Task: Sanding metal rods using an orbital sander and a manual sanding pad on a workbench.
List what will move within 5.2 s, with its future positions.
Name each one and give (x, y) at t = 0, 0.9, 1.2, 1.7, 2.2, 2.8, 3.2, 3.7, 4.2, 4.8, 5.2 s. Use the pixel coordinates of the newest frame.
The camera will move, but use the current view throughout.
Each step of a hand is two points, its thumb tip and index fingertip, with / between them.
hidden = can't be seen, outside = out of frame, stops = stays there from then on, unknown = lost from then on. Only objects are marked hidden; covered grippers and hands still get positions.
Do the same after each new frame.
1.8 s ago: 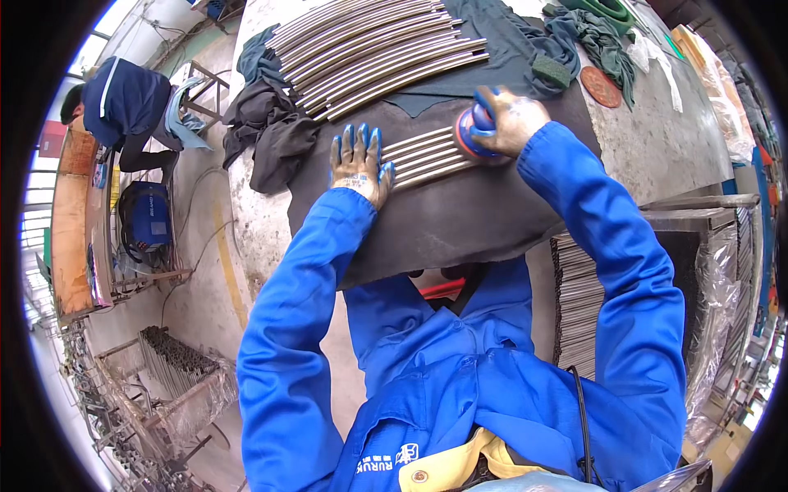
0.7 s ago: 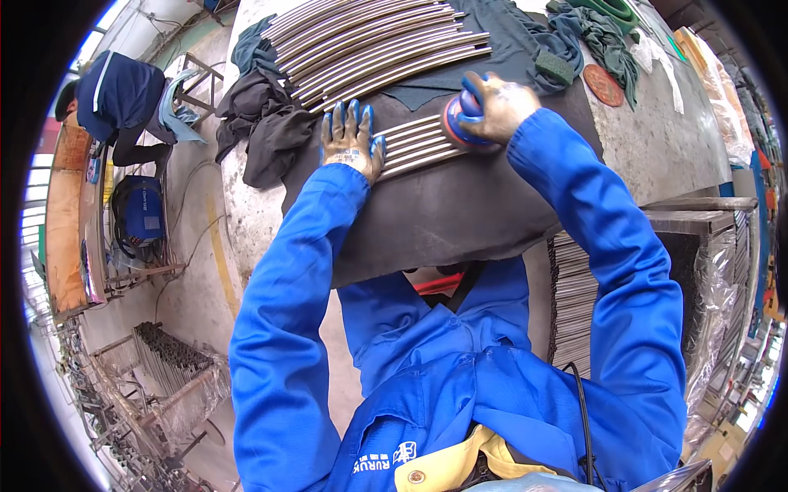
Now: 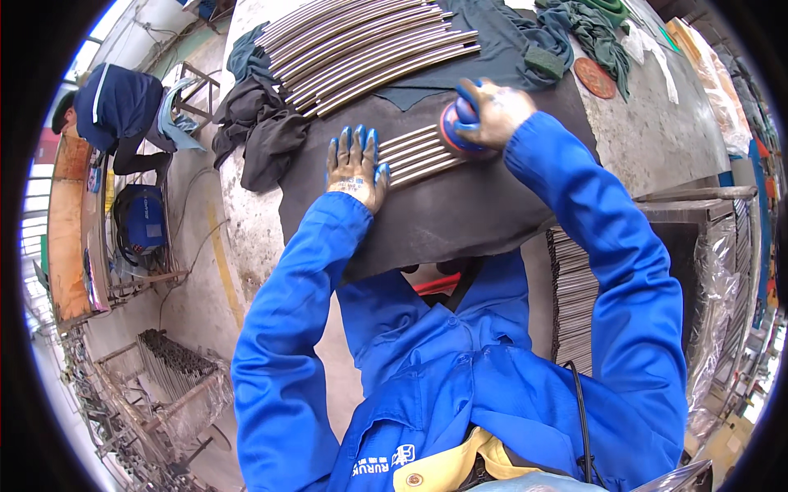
blue and orange orbital sander: (465, 128) (547, 132) (584, 168) (563, 156) (570, 168) (572, 148) (502, 135) (440, 144) (446, 152) (436, 142) (450, 131)
bunch of metal rods: (416, 156) (434, 136) (430, 133) (452, 145) (442, 152) (456, 149) (440, 154) (433, 152) (437, 156) (434, 154) (428, 150)
left hand: (382, 170)/(371, 133) (400, 165)/(389, 123) (437, 158)/(431, 112) (442, 163)/(446, 122) (361, 170)/(346, 145) (401, 176)/(380, 137) (408, 184)/(391, 137) (389, 157)/(372, 123) (394, 168)/(378, 133) (391, 161)/(377, 126) (388, 149)/(372, 117)
right hand: (467, 128)/(465, 87) (554, 144)/(568, 108) (584, 181)/(605, 151) (560, 170)/(582, 130) (564, 180)/(581, 144) (574, 158)/(590, 122) (507, 143)/(510, 98) (439, 147)/(437, 108) (446, 159)/(443, 117) (437, 144)/(438, 103) (449, 136)/(451, 96)

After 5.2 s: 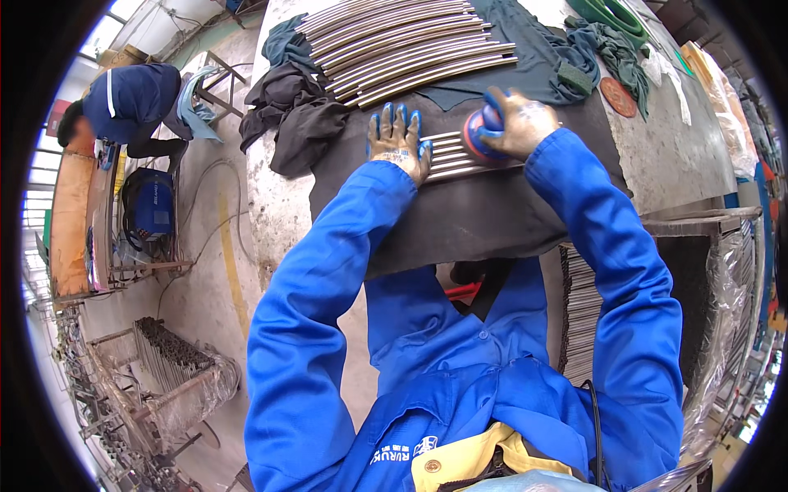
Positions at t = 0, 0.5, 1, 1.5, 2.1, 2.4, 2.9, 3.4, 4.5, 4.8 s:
blue and orange orbital sander: (489, 134) (482, 144) (496, 153) (474, 135) (483, 136) (493, 144) (512, 136) (505, 130) (531, 145) (516, 147)
left hand: (424, 148)/(410, 115) (427, 150)/(415, 116) (432, 165)/(422, 129) unknown
right hand: (488, 139)/(491, 101) (483, 144)/(484, 106) (496, 155)/(500, 116) (475, 137)/(477, 99) (480, 136)/(481, 99) (495, 146)/(496, 107) (513, 137)/(519, 100) (505, 131)/(508, 95) (528, 149)/(535, 112) (514, 148)/(521, 111)

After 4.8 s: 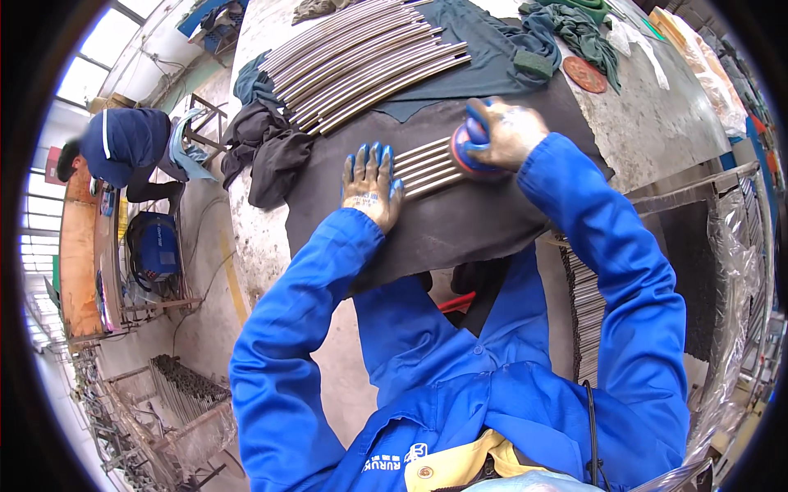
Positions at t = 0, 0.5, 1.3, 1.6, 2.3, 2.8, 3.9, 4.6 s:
blue and orange orbital sander: (478, 146) (483, 143) (532, 124) (561, 110) (453, 139) (452, 148) (452, 130) (512, 137)
right hand: (476, 148)/(477, 109) (480, 145)/(480, 108) (535, 125)/(538, 89) (561, 110)/(568, 75) (457, 141)/(450, 104) (458, 151)/(449, 112) (455, 138)/(451, 98) (510, 131)/(511, 94)

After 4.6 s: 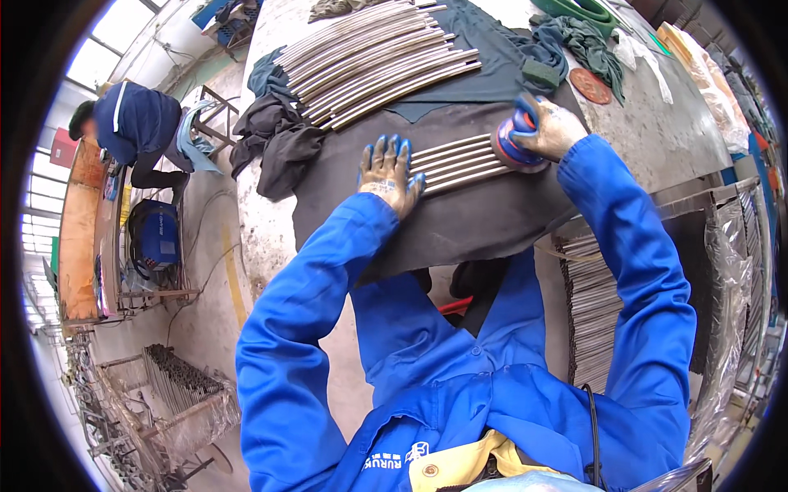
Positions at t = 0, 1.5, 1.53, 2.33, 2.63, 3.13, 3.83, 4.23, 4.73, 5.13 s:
blue and orange orbital sander: (518, 141) (517, 123) (518, 124) (567, 115) (562, 114) (569, 111) stops
bunch of metal rods: (453, 164) (452, 155) (453, 156) (468, 149) (464, 155) (482, 118) (433, 173) (433, 174) (432, 177) (431, 168)
left hand: (418, 178)/(405, 144) (418, 169)/(410, 134) (418, 169)/(410, 134) (488, 170)/(482, 130) (482, 162)/(480, 139) (481, 140)/(474, 116) (398, 200)/(384, 150) unknown
right hand: (517, 135)/(519, 101) (525, 131)/(522, 94) (524, 130)/(521, 94) (567, 110)/(571, 84) (564, 112)/(563, 82) (551, 149)/(567, 106) (486, 183)/(472, 144) (491, 182)/(479, 134) (505, 219)/(482, 166) unknown

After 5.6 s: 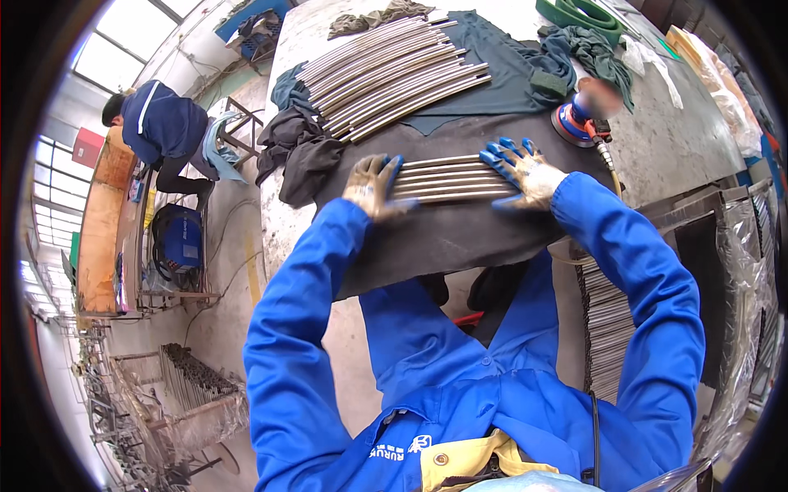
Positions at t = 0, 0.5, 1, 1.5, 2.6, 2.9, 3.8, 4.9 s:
blue and orange orbital sander: (576, 121) (576, 121) (576, 121) (576, 121) (520, 152) (515, 149) (512, 144) (466, 143)
bunch of metal rods: (443, 180) (460, 186) (464, 185) (457, 181) (459, 181) (456, 179) (448, 174) (441, 168)
left hand: (408, 193)/(396, 157) (396, 212)/(385, 179) (396, 219)/(386, 182) (394, 219)/(382, 175) (413, 195)/(400, 163) (412, 189)/(398, 157) (406, 173)/(394, 143) (410, 167)/(397, 139)
right hand: (499, 197)/(488, 155) (549, 137)/(535, 127) (537, 161)/(529, 135) (545, 176)/(525, 138) (521, 151)/(516, 116) (518, 148)/(513, 113) (513, 144)/(511, 107) (469, 139)/(464, 106)

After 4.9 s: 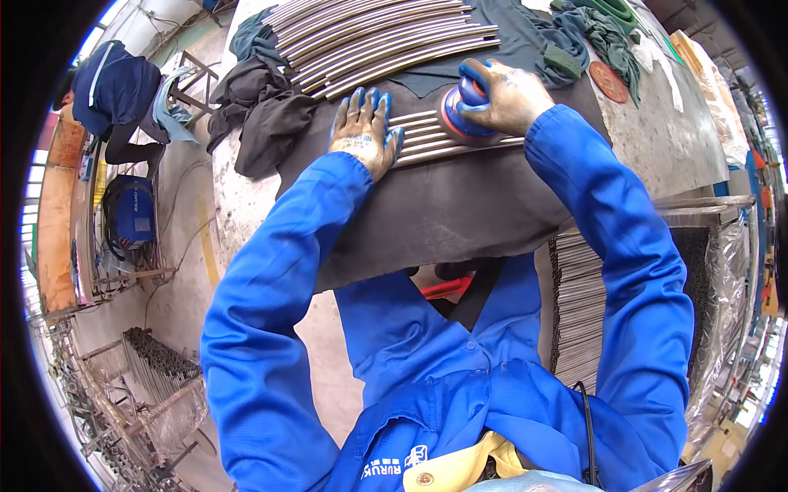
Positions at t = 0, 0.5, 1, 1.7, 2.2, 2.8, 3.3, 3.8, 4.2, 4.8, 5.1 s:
blue and orange orbital sander: (467, 112) (477, 130) (481, 134) (489, 122) (480, 117) (501, 113) (518, 116) (532, 129) (517, 107) (501, 116) (521, 102)
bunch of metal rods: (431, 137) (435, 144) (440, 152) (440, 140) (437, 136) (438, 137) (439, 138) (443, 137) (446, 136) (440, 134) (447, 134)
left hand: (394, 132)/(381, 98) (399, 153)/(388, 115) (406, 172)/(396, 130) (398, 150)/(388, 110) (395, 137)/(384, 102) unknown
right hand: (472, 108)/(469, 70) (485, 130)/(480, 90) (486, 137)/(481, 95) (493, 122)/(492, 84) (485, 117)/(487, 77) (500, 112)/(503, 72) (520, 116)/(522, 76) (535, 130)/(537, 91) (518, 107)/(520, 70) (503, 116)/(504, 77) (522, 110)/(525, 73)

